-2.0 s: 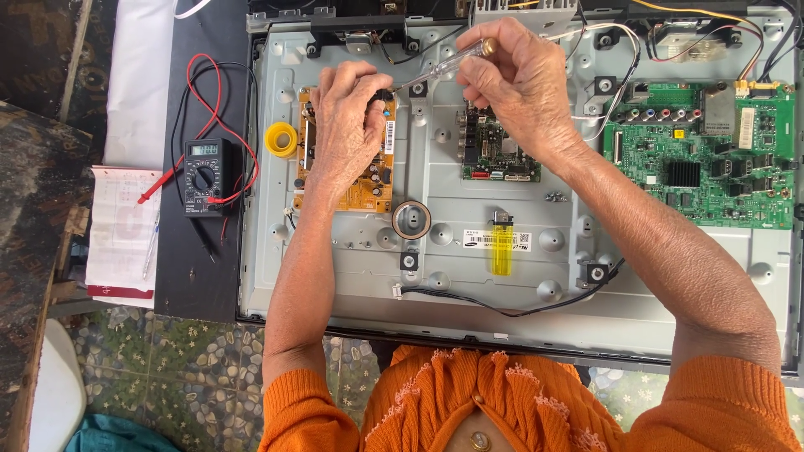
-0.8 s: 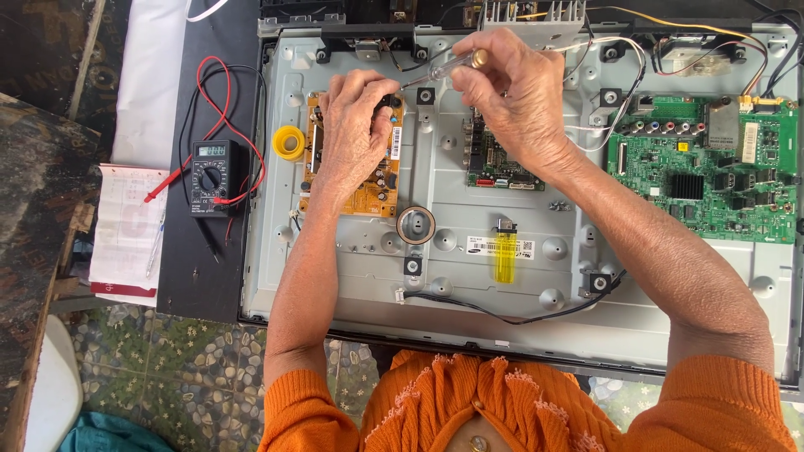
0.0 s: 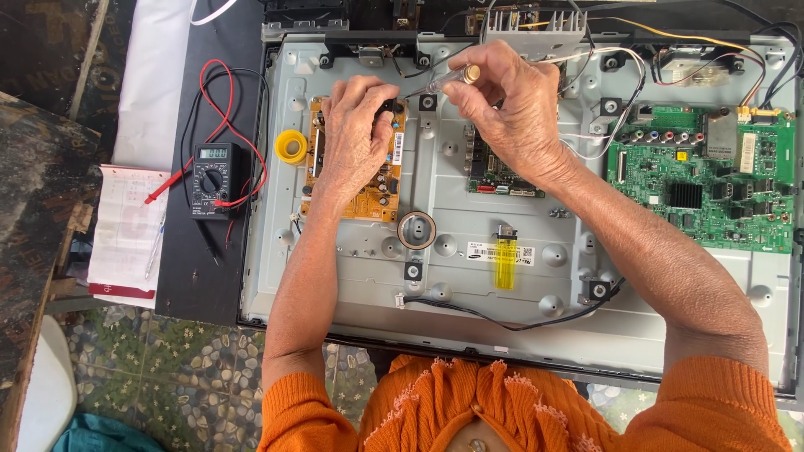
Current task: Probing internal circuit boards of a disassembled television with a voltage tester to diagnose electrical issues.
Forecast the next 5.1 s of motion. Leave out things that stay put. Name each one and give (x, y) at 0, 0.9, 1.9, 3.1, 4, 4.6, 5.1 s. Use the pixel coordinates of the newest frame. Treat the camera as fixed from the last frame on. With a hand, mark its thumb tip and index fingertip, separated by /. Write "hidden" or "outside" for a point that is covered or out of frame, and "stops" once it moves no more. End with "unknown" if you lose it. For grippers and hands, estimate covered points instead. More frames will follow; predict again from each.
clear voltage tester screwdriver: (440, 84) (432, 87) (430, 91) (452, 86) (737, 300) (739, 298) (744, 287)
left hand: (379, 118)/(397, 95) (378, 119)/(398, 96) (385, 110)/(401, 95) (400, 106)/(410, 102) (397, 104)/(408, 101) (393, 118)/(395, 112) (396, 108)/(396, 108)
right hand: (443, 91)/(453, 67) (429, 92)/(449, 74) (424, 97)/(448, 82) (444, 91)/(472, 75) outside/(795, 319) (803, 321)/outside outside/(800, 319)

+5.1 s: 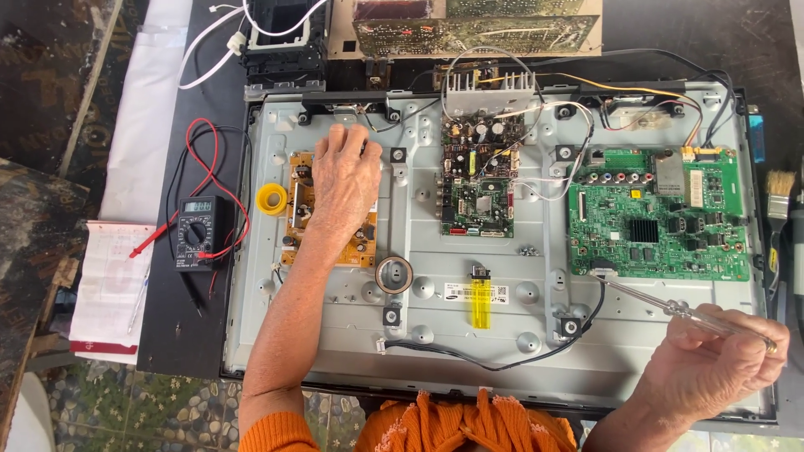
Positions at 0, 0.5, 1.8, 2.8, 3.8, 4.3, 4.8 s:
clear voltage tester screwdriver: (683, 311) (677, 310) (664, 310) stops
left hand: (372, 157)/(372, 157) (364, 156)/(368, 158) (363, 145)/(370, 147) (370, 162)/(369, 174) (370, 147)/(369, 154) stops
right hand: (757, 330)/(732, 339) (745, 324)/(725, 333) (732, 331)/(714, 329) (731, 320)/(712, 330) (735, 331)/(711, 330) (730, 330)/(705, 329) (719, 320)/(713, 321)

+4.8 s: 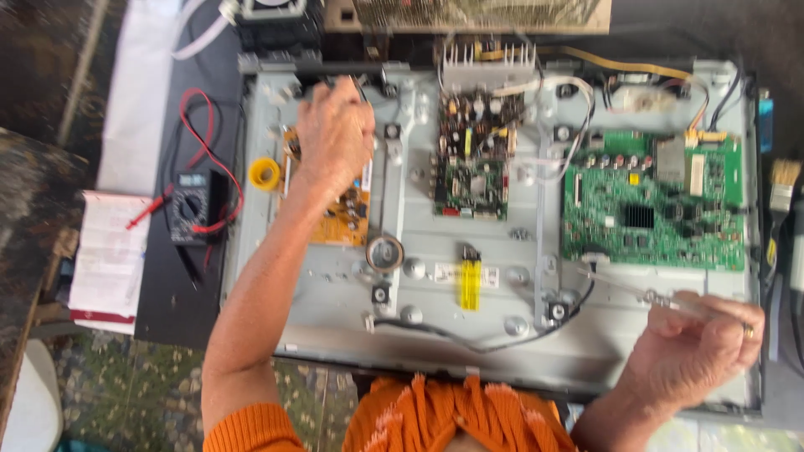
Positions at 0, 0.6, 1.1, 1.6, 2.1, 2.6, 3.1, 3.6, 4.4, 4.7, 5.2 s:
clear voltage tester screwdriver: (663, 301) (663, 303) (659, 300) (663, 302) (662, 302) (580, 247) (326, 127) (330, 121) (321, 115) (314, 109) (315, 112)
left hand: (353, 127)/(365, 139) (362, 136)/(361, 142) (362, 130)/(365, 140) (363, 135)/(365, 143) (358, 136)/(360, 142) (344, 143)/(362, 138) (349, 139)/(353, 115) (350, 136)/(351, 118) (346, 133)/(342, 117) (341, 135)/(340, 112) (348, 120)/(333, 101)
right hand: (721, 315)/(714, 316) (738, 323)/(712, 319) (732, 318)/(710, 318) (738, 328)/(709, 321) (738, 332)/(709, 322) (576, 250)/(596, 220) (322, 124)/(346, 111) (324, 120)/(347, 111) (316, 129)/(326, 100) (315, 111)/(322, 97) (312, 114)/(317, 107)

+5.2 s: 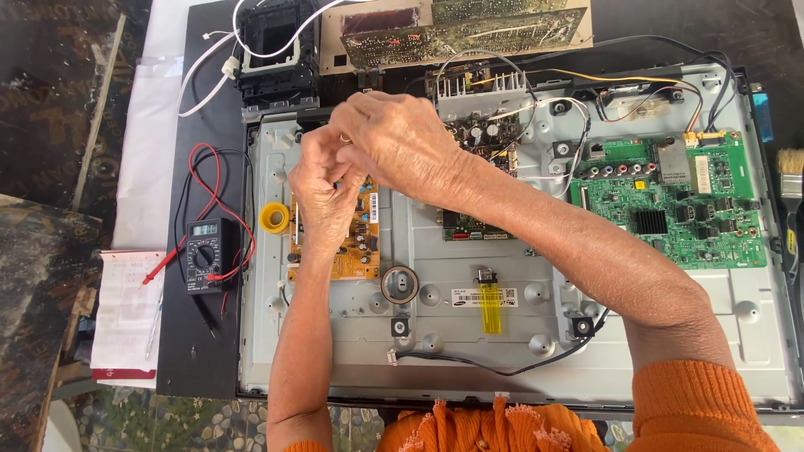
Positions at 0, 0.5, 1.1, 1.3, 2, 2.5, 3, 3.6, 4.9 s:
clear voltage tester screwdriver: (343, 146) (345, 148) (348, 151) (348, 152) (362, 156) (354, 169) (531, 280) (516, 324) (485, 349)
left hand: (374, 150)/(358, 134) (375, 163)/(357, 163) (355, 154)/(363, 159) (378, 158)/(367, 154) (390, 174)/(366, 155) (390, 171)/(365, 160) (376, 163)/(379, 156) (284, 304)/(290, 291) (352, 314)/(351, 310)
right hand: (340, 148)/(345, 141) (328, 157)/(344, 143) (337, 161)/(333, 158) (337, 158)/(361, 135) (365, 152)/(370, 152) (362, 168)/(365, 161) (520, 289)/(534, 261) (544, 339)/(552, 322) (506, 371)/(511, 346)

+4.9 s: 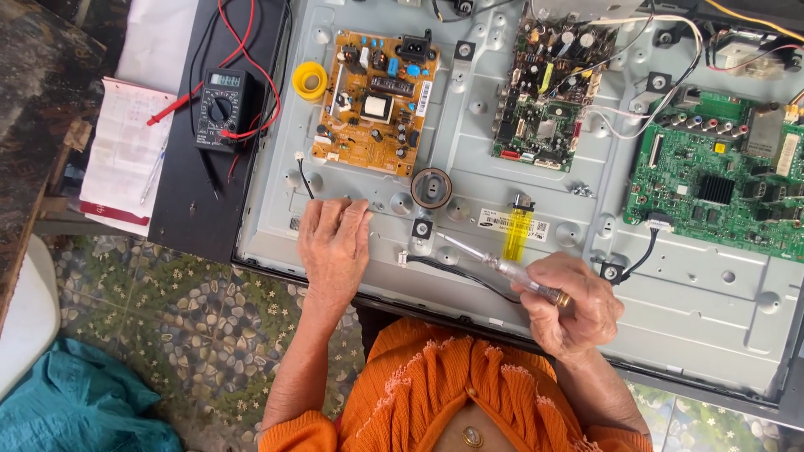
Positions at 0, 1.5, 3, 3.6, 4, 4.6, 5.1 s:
clear voltage tester screwdriver: (509, 270) (521, 279) (312, 109) (299, 122) (300, 132) (285, 167) (300, 172)
left hand: (367, 207)/(367, 202) (355, 208)/(353, 208) (292, 166)/(293, 161) (297, 163)/(288, 154) (288, 162)/(281, 146) (296, 162)/(292, 148) (279, 149)/(275, 138)
right hand: (528, 296)/(538, 273) (538, 296)/(558, 283) (302, 111)/(305, 98) (291, 119)/(292, 106) (295, 139)/(291, 124) (277, 175)/(267, 167) (298, 172)/(294, 165)

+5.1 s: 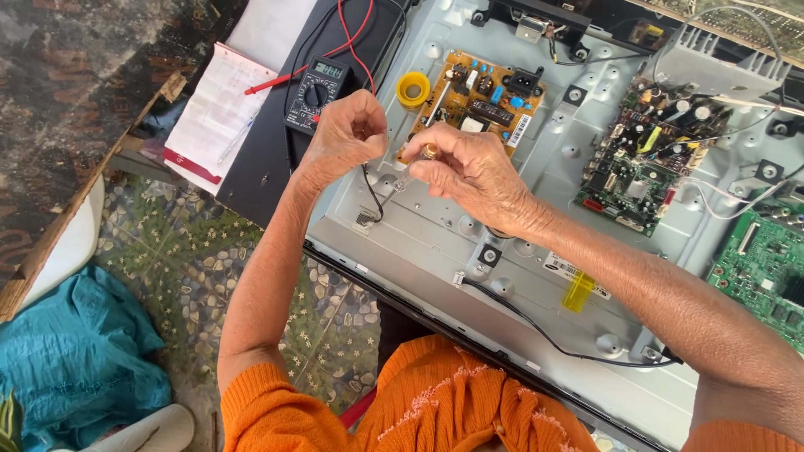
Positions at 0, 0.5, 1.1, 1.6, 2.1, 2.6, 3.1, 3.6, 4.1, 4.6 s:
clear voltage tester screwdriver: (415, 167) (439, 173) (434, 117) (464, 142) (484, 159) (472, 161) (479, 164) (417, 157) (483, 176) (434, 218)
left hand: (381, 140)/(382, 129) (390, 153)/(392, 145) (391, 162)/(399, 127) (389, 163)/(388, 136) (388, 162)/(387, 131) (392, 154)/(387, 133) (390, 145)/(383, 133) (389, 150)/(386, 139) (390, 156)/(386, 156) (388, 161)/(393, 156)
right hand: (415, 166)/(410, 159) (442, 171)/(430, 160) (440, 102)/(441, 95) (403, 140)/(409, 155) (413, 156)/(418, 165) (403, 153)/(403, 155) (409, 155)/(408, 162) (401, 164)/(401, 167) (387, 149)/(370, 125) (265, 214)/(175, 182)

